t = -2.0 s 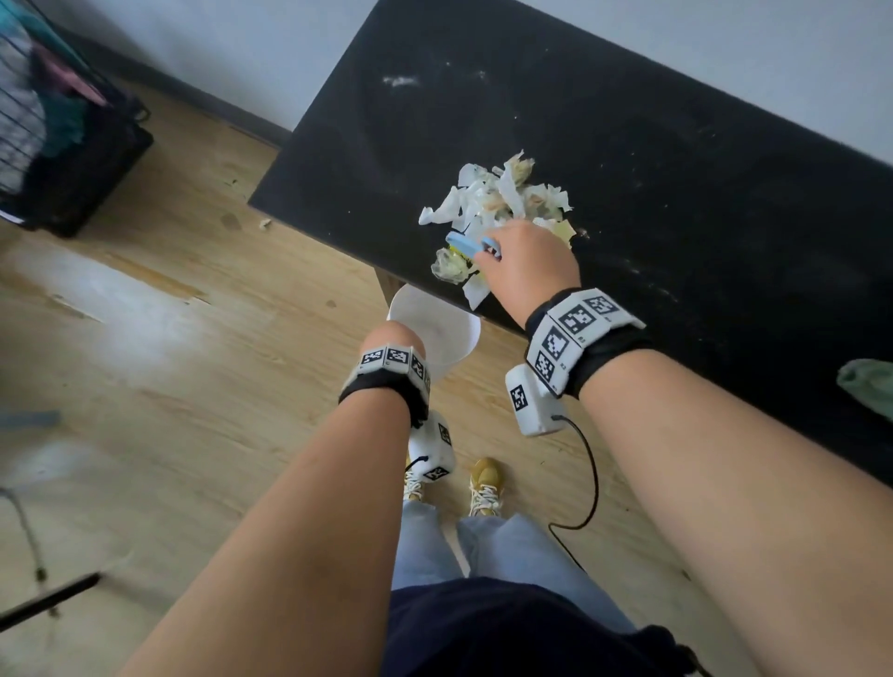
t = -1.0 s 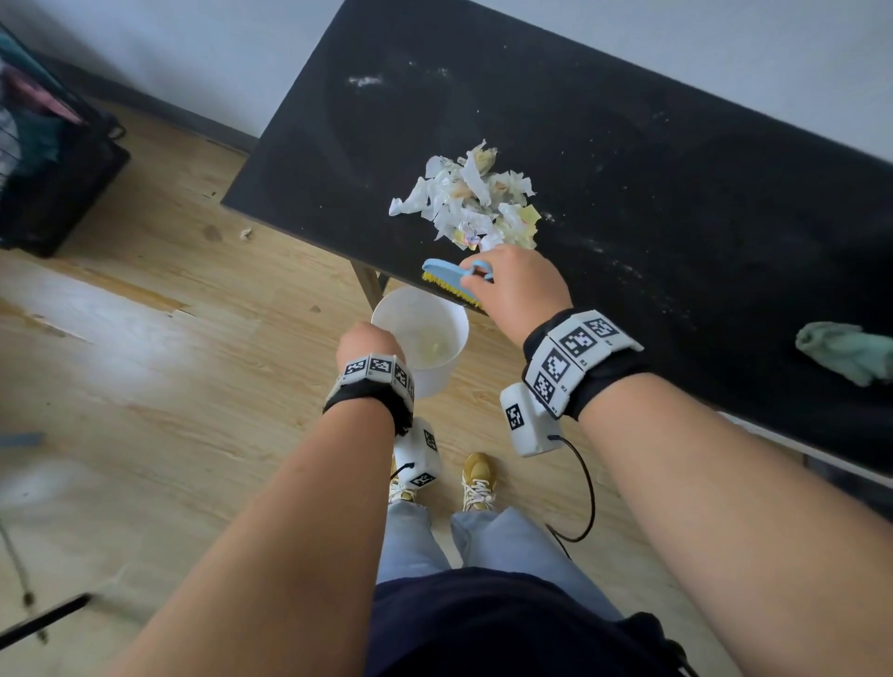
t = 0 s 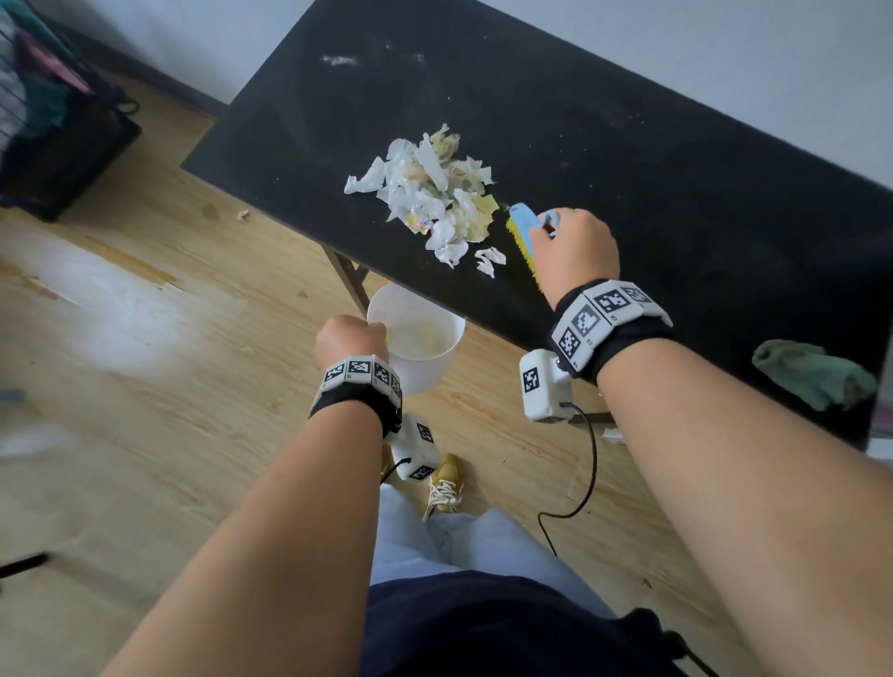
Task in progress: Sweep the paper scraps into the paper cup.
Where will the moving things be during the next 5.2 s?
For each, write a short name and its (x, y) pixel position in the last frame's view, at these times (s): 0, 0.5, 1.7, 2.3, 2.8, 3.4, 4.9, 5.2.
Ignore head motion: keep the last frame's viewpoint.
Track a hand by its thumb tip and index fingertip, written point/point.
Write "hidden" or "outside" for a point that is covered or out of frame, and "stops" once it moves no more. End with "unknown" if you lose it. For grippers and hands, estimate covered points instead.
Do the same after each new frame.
white paper cup: (417, 335) (420, 334) (401, 315) (399, 313) (394, 312) (385, 310) (372, 302) (374, 303)
blue hand brush with yellow bristles: (525, 232) (469, 288) (459, 231) (446, 219) (425, 241) (425, 207) (373, 201) (371, 229)
pile of crumpled paper scraps: (431, 193) (433, 191) (410, 194) (400, 197) (396, 193) (384, 190) (381, 176) (383, 177)
left hand: (369, 336)/(369, 348) (370, 336)/(371, 348) (348, 323)/(351, 327) (348, 315)/(355, 318) (343, 317)/(344, 319) (335, 321)/(336, 322) (321, 307)/(318, 308) (322, 304)/(328, 308)
right hand: (544, 220)/(542, 228) (481, 263)/(494, 287) (477, 222)/(468, 221) (470, 210)/(469, 230) (449, 234)/(439, 240) (449, 200)/(444, 213) (398, 197)/(388, 206) (399, 222)/(386, 227)

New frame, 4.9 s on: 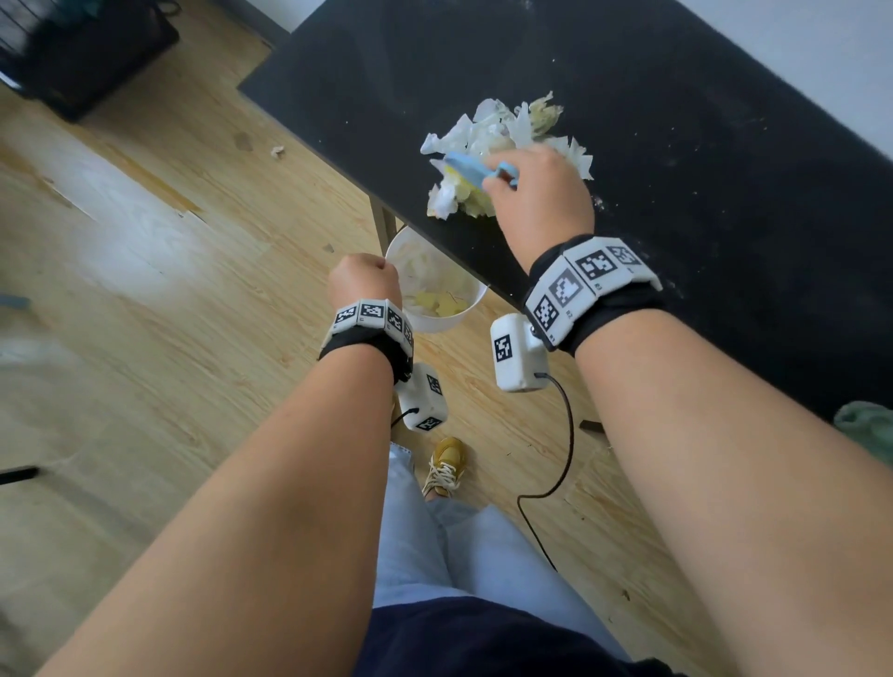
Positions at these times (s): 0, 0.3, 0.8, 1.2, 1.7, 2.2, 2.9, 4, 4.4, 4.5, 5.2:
white paper cup: (434, 283) (434, 284) (434, 283) (436, 284) (428, 280) (420, 270) (433, 277) (423, 274) (430, 282) (430, 283) (440, 281)
blue hand brush with yellow bristles: (469, 170) (462, 203) (471, 221) (495, 209) (470, 130) (442, 145) (468, 171) (480, 205) (462, 206) (483, 204) (600, 121)
pile of crumpled paper scraps: (495, 144) (503, 146) (507, 141) (507, 141) (507, 141) (490, 116) (518, 132) (525, 137) stops
left hand: (376, 278)/(376, 281) (376, 274)/(383, 281) (377, 275)/(384, 283) (380, 274)/(391, 286) (365, 273)/(371, 280) (360, 259)/(368, 266) (372, 269)/(378, 275) (359, 276)/(366, 278) (370, 276)/(377, 286) (372, 277)/(379, 286) (381, 284)/(390, 281)
right hand: (500, 171)/(483, 179) (497, 201)/(478, 204) (502, 216)/(491, 223) (521, 205)/(511, 223) (502, 135)/(495, 150) (474, 139)/(469, 163) (502, 170)/(488, 188) (511, 206)/(491, 211) (492, 202)/(475, 211) (510, 201)/(498, 209) (620, 134)/(616, 112)

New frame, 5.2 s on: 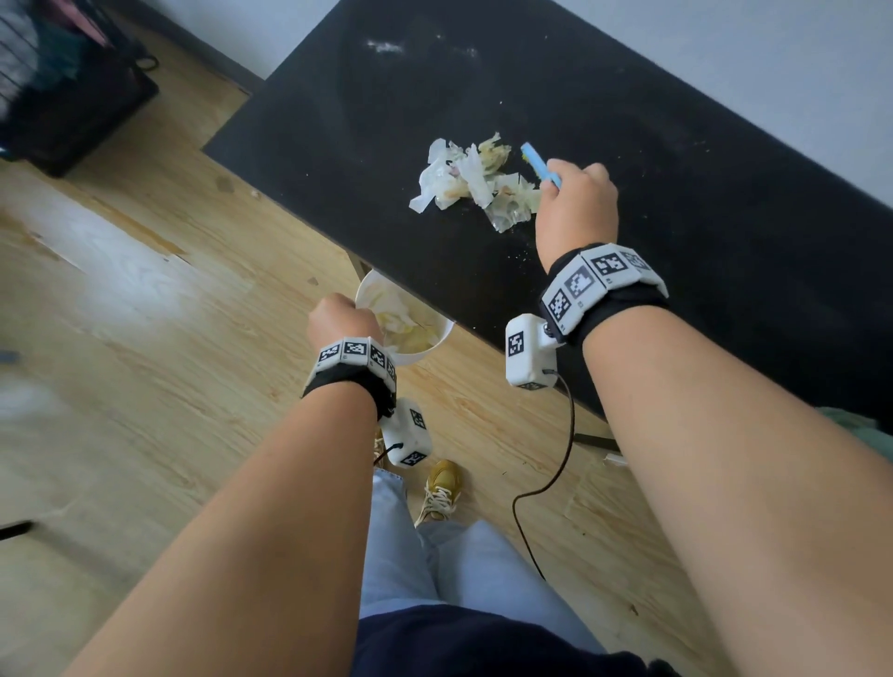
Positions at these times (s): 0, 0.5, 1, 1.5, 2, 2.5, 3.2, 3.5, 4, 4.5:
white paper cup: (406, 320) (409, 321) (412, 328) (404, 322) (392, 308) (395, 311) (390, 314) (384, 311) stops
blue hand brush with yellow bristles: (539, 165) (488, 212) (481, 243) (429, 285) (493, 124) (479, 181) (446, 235) (444, 247) (429, 232) (414, 258)
pile of crumpled paper scraps: (473, 179) (454, 189) (448, 198) (445, 186) (445, 186) (436, 191) (415, 218) (402, 221) (407, 222) (409, 198)
left hand: (349, 327)/(356, 324) (351, 327)/(356, 326) (354, 333)/(355, 333) (347, 326)/(347, 327) (334, 320)/(337, 312) (337, 316)/(340, 310) (332, 316)/(333, 320) stops
right hand: (557, 176)/(554, 155) (518, 207)/(505, 207) (506, 235)/(501, 242) (443, 253)/(459, 278) (508, 136)/(507, 94) (513, 180)/(489, 179) (479, 229)/(466, 245) (481, 209)/(488, 247) (456, 231)/(435, 234) (420, 235)/(433, 245)

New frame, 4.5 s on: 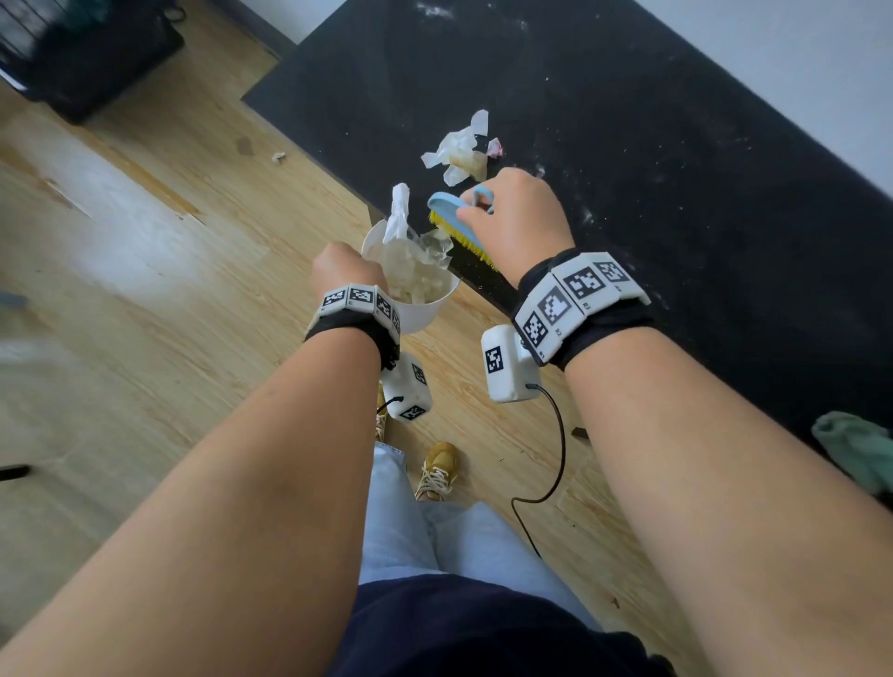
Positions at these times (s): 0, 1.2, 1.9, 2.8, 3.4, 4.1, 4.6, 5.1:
white paper cup: (413, 278) (395, 266) (402, 265) (411, 271) (411, 272) (413, 279) (419, 287) (429, 307)
blue hand brush with yellow bristles: (455, 222) (397, 214) (468, 96) (450, 151) (430, 198) (418, 229) (439, 233) (486, 239)
pile of crumpled paper scraps: (456, 161) (454, 140) (454, 147) (420, 228) (411, 234) (419, 278) (426, 291) (435, 312)
left hand: (356, 276)/(359, 279) (337, 267)/(340, 271) (347, 265)/(351, 266) (354, 268)/(358, 272) (354, 265)/(361, 270) (358, 275)/(362, 281) (361, 285)/(367, 292) (371, 308)/(374, 316)
right hand: (465, 198)/(475, 212) (418, 214)/(407, 228) (496, 96)/(478, 87) (483, 153)/(463, 145) (471, 191)/(442, 199) (439, 226)/(427, 234) (466, 236)/(460, 258) (506, 235)/(499, 221)

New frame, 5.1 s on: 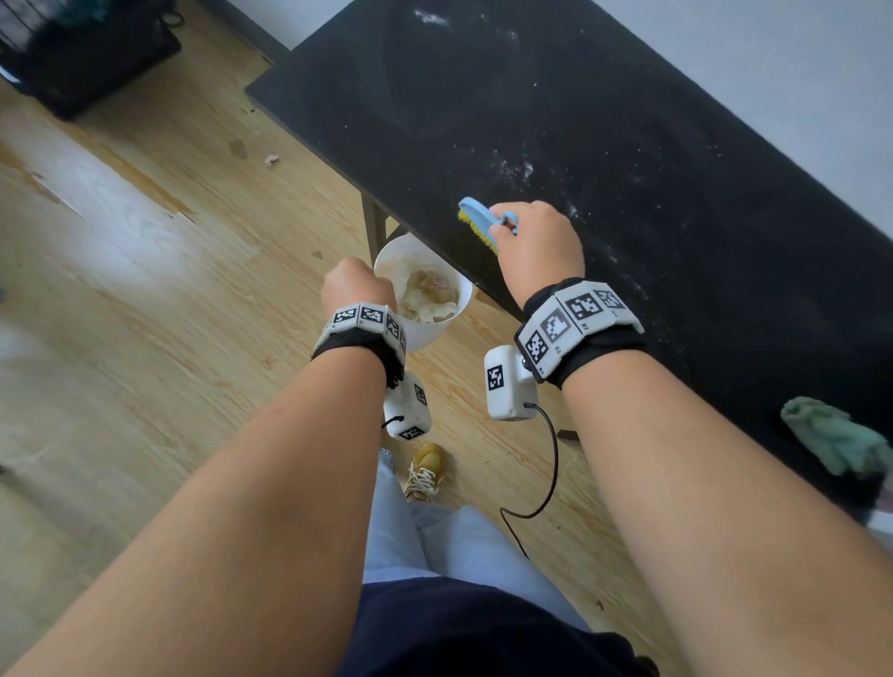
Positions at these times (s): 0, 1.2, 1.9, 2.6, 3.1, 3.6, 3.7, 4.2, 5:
white paper cup: (423, 290) (430, 283) (435, 286) (436, 292) (437, 298) (415, 320) (412, 321) (500, 290) (859, 291)
blue hand brush with yellow bristles: (479, 222) (521, 154) (459, 238) (456, 241) (454, 252) (469, 265) (473, 258) (619, 247) outside
pile of crumpled paper scraps: (428, 296) (434, 282) (441, 288) (444, 293) (443, 300) (417, 330) (416, 328) (512, 294) outside
left hand: (366, 291)/(370, 297) (377, 273)/(383, 272) (382, 279)/(385, 284) (382, 284)/(386, 291) (381, 290)/(385, 296) (353, 299)/(356, 312) (354, 289)/(349, 302) (458, 221)/(451, 229) (881, 245)/(863, 258)
right hand: (498, 218)/(491, 206) (538, 153)/(532, 147) (481, 211)/(470, 206) (474, 210)/(468, 209) (473, 234)/(464, 234) (491, 242)/(478, 239) (499, 231)/(487, 229) (687, 228)/(664, 223) outside

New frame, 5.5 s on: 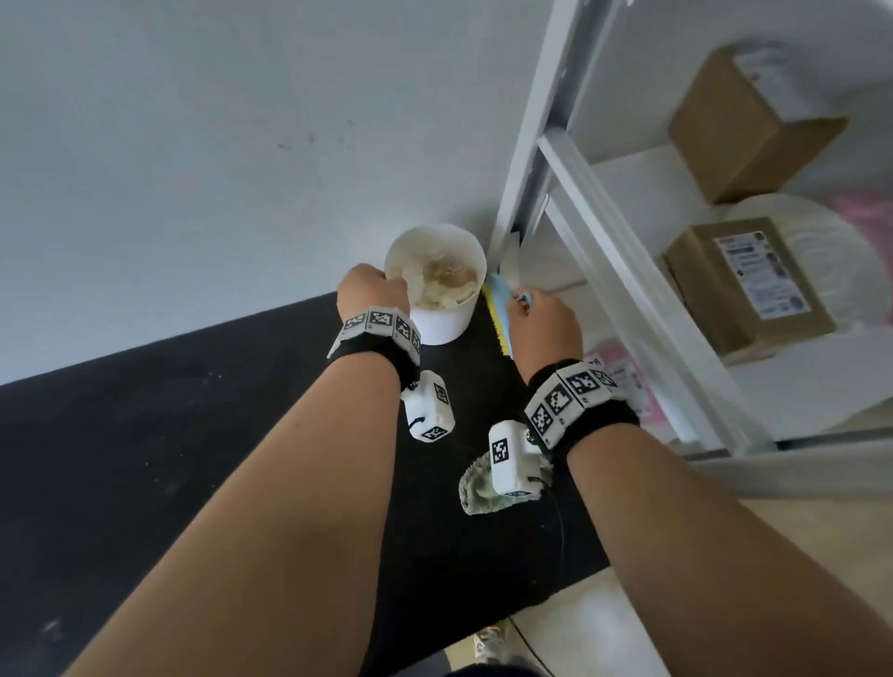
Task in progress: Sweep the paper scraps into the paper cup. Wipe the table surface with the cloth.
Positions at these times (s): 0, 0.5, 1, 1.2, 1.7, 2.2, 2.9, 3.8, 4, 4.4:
white paper cup: (437, 283) (447, 267) stops
blue hand brush with yellow bristles: (498, 309) (503, 316) (465, 378) stops
pile of crumpled paper scraps: (444, 282) (450, 262) stops
green cloth: (483, 486) (483, 486) (483, 486) (483, 486) (483, 486) (483, 486) (493, 519) (495, 542) (573, 527) (489, 563)
left hand: (394, 285)/(400, 288) (390, 259)/(397, 284) (397, 363)/(380, 345) (397, 377)/(382, 360) (398, 377)/(382, 355) (409, 424)/(392, 402) (413, 519)/(395, 489) (410, 545)/(402, 510) (397, 560)/(391, 523) (342, 575)/(340, 533)
right hand: (517, 291)/(512, 293) (524, 294)/(527, 303) (487, 352)/(495, 344) (501, 353)/(509, 341) (503, 357)/(509, 333) (504, 425)/(507, 397) (519, 520)/(499, 497) (520, 556)/(507, 528) (578, 560)/(587, 525) (486, 604)/(495, 574)

